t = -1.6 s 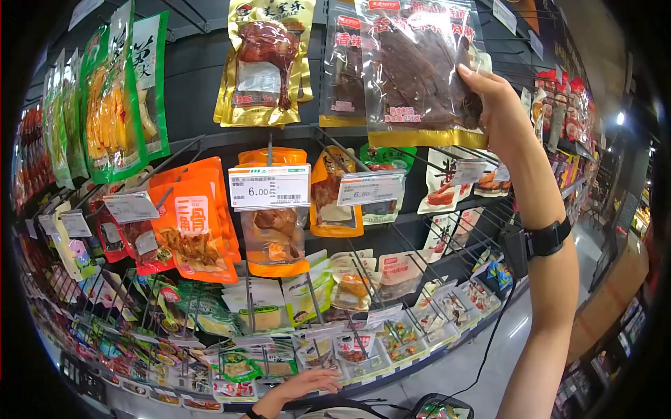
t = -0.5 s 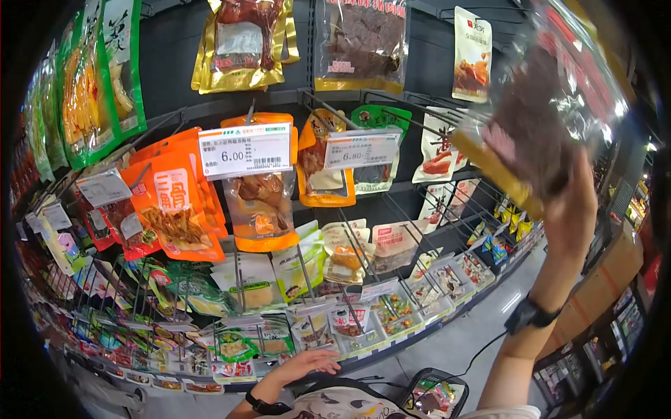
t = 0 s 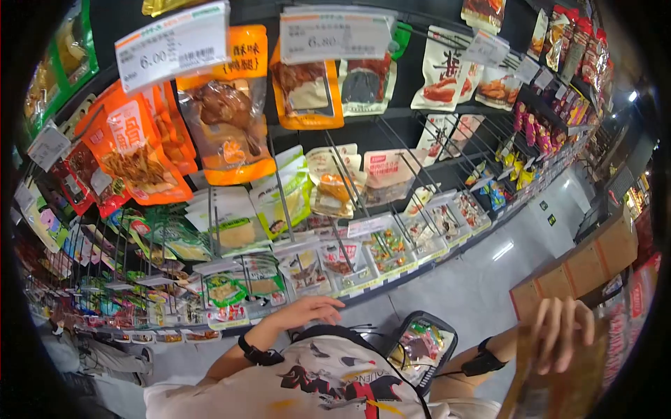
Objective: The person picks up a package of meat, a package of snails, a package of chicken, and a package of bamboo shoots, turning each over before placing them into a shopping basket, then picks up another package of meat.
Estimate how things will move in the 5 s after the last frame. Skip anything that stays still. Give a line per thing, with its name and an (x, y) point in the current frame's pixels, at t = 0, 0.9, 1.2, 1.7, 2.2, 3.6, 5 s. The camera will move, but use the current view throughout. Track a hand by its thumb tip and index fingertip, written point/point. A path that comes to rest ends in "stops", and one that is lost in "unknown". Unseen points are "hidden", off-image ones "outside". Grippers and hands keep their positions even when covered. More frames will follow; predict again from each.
clear and gold pack of dried meat: (582, 356) (463, 308) (453, 316) (451, 312) (457, 315) (453, 324) (483, 316)
left hand: (330, 310)/(341, 306) (361, 309)/(371, 306) (367, 308)/(377, 305) (372, 304)/(381, 301) (368, 301)/(376, 298) (362, 300)/(371, 296) (381, 300)/(388, 298)
right hand: (581, 333)/(580, 335) (478, 329)/(493, 311) (469, 333)/(478, 319) (473, 315)/(485, 306) (490, 314)/(494, 304) (455, 321)/(452, 308) (477, 314)/(473, 297)

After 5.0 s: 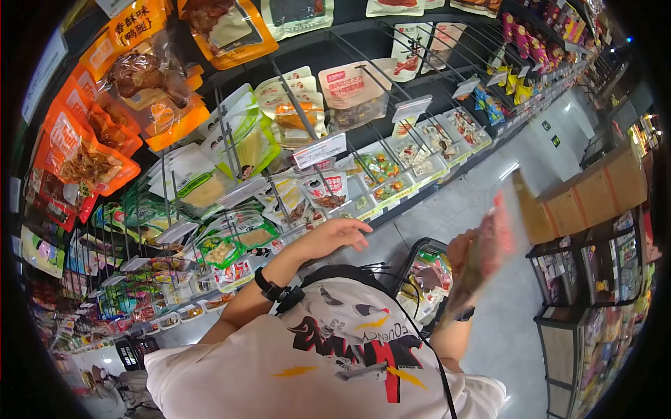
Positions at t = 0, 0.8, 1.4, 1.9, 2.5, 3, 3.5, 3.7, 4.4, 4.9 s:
clear and gold pack of dried meat: (484, 251) (416, 215) (374, 225) (401, 221) (476, 246) (436, 262) hidden hidden hidden hidden
white and red snail pouch: (327, 190) (327, 190) (327, 190) (327, 190) (327, 190) (327, 190) (327, 190) (327, 190) (326, 192) (335, 206)
left hand: (360, 237)/(370, 233) (357, 235)/(368, 224) (357, 222)/(366, 210) (358, 235)/(372, 224) (342, 215)/(351, 217) (326, 213)/(334, 216) (281, 223)/(291, 223) (256, 235)/(266, 232) (234, 261)/(244, 256) (246, 246)/(255, 243)
right hand: (476, 249)/(471, 227) (432, 234)/(431, 225) (417, 257)/(394, 225) (414, 243)/(416, 220) (483, 268)/(485, 260) (427, 270)/(425, 268) (379, 224)/(376, 223) (356, 210)/(353, 209) (335, 193)/(339, 191) (347, 211)/(350, 211)

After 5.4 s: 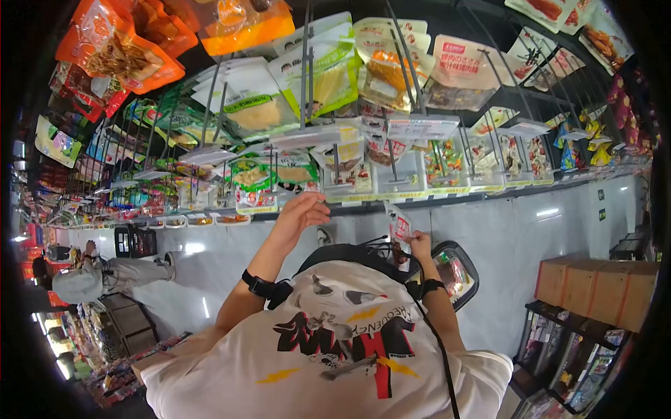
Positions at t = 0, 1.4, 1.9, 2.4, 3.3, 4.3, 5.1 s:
white and red snail pouch: (398, 229) (327, 266) (293, 260) (304, 261) (311, 275) (305, 288) (304, 291)
left hand: (313, 198)/(323, 199) (326, 276)/(335, 250) (303, 274)/(305, 244) (308, 276)/(312, 247) (310, 284)/(319, 260) (303, 284)/(309, 268) (294, 254)/(316, 254)
right hand: (404, 237)/(411, 242) (352, 284)/(354, 267) (325, 275)/(330, 259) (336, 270)/(340, 257) (341, 283)/(348, 271) (329, 294)/(334, 280) (336, 302)/(340, 284)

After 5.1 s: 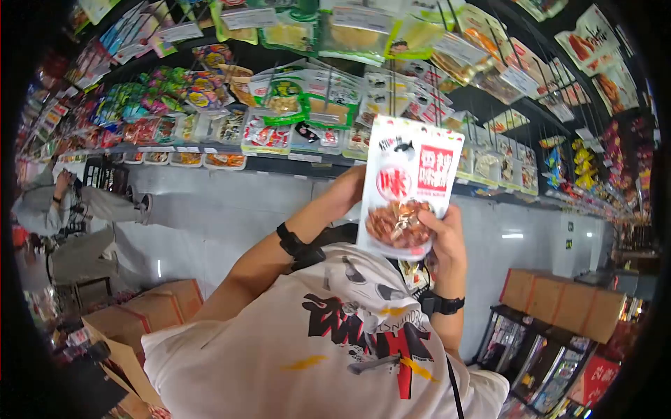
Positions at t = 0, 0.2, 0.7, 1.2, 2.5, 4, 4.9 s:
white and red snail pouch: (409, 189) (424, 192) (468, 236) (408, 277) hidden hidden (416, 281)
white and red snail pouch: (426, 108) (426, 108) (426, 108) (426, 108) (432, 111) (425, 160) (467, 167)
left hand: (375, 163)/(391, 170) (380, 160)/(395, 170) (389, 158)/(401, 169) (409, 163)/(417, 175) (322, 152)/(336, 146) (307, 137)/(322, 134) (414, 195)/(420, 183)
right hand: (421, 215)/(420, 201) (434, 215)/(428, 196) (467, 245)/(462, 238) (416, 274)/(412, 273) (426, 124)/(437, 119) (430, 173)/(433, 174) (469, 198)/(454, 185)

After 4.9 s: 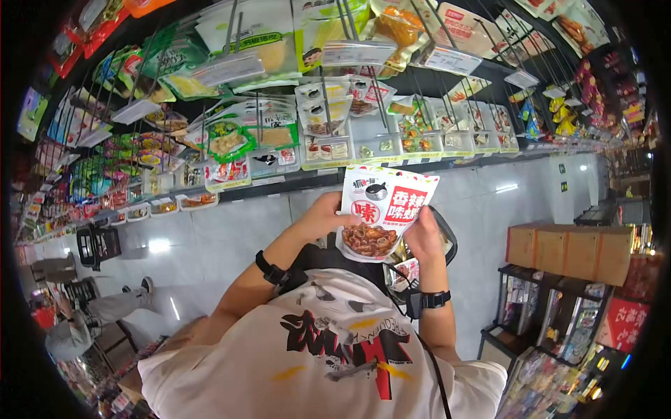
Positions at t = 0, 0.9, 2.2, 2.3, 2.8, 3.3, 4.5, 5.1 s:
white and red snail pouch: (384, 213) (383, 364) (471, 348) (494, 319) (408, 261) hidden hidden hidden
white and yellow snail pouch: (324, 113) (324, 113) (324, 113) (324, 113) (324, 113) (324, 113) (325, 113) (335, 142)
left hand: (360, 221)/(366, 204) (286, 236)/(314, 220) (283, 216)/(306, 209) (289, 216)/(312, 212) (270, 216)/(291, 206) (258, 211)/(276, 201) (188, 231)/(197, 215) (198, 219)/(210, 203)
right hand: (422, 209)/(405, 194) (413, 210)/(390, 226) (480, 265)/(472, 255) (489, 265)/(483, 259) (406, 270)/(402, 269) (401, 220)/(396, 221) (345, 125)/(347, 120) (347, 149)/(347, 150)

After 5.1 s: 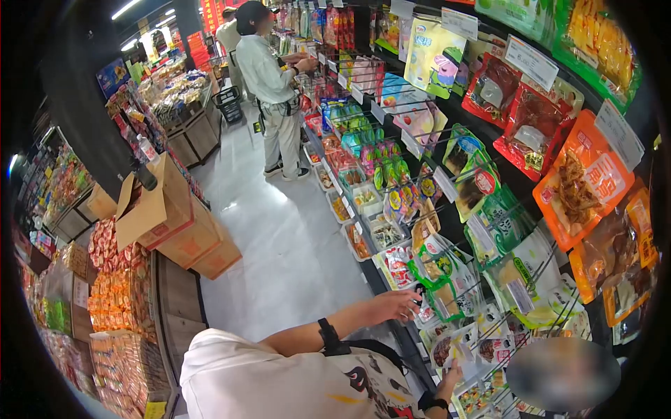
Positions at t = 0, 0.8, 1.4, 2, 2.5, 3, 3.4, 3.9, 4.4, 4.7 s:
white and yellow snail pouch: (461, 351) (428, 409) (446, 373) (363, 305) (378, 306) (459, 397) outside (459, 384) (458, 373) (434, 405)
left hand: (410, 297)/(420, 300) (430, 358)/(435, 361) (410, 371)/(420, 367) (350, 326)/(354, 321) (362, 327)/(366, 320) (416, 390)/(429, 383) (403, 407)/(417, 408) (409, 383)/(424, 378) (410, 371)/(417, 367) (415, 368)/(423, 368)
right hand: (457, 360)/(455, 360) outside (433, 398)/(432, 389) (369, 335)/(380, 317) (377, 332)/(387, 313) (423, 401)/(442, 389) outside/(421, 416) (419, 393)/(431, 385) (426, 390)/(434, 385) outside/(410, 418)

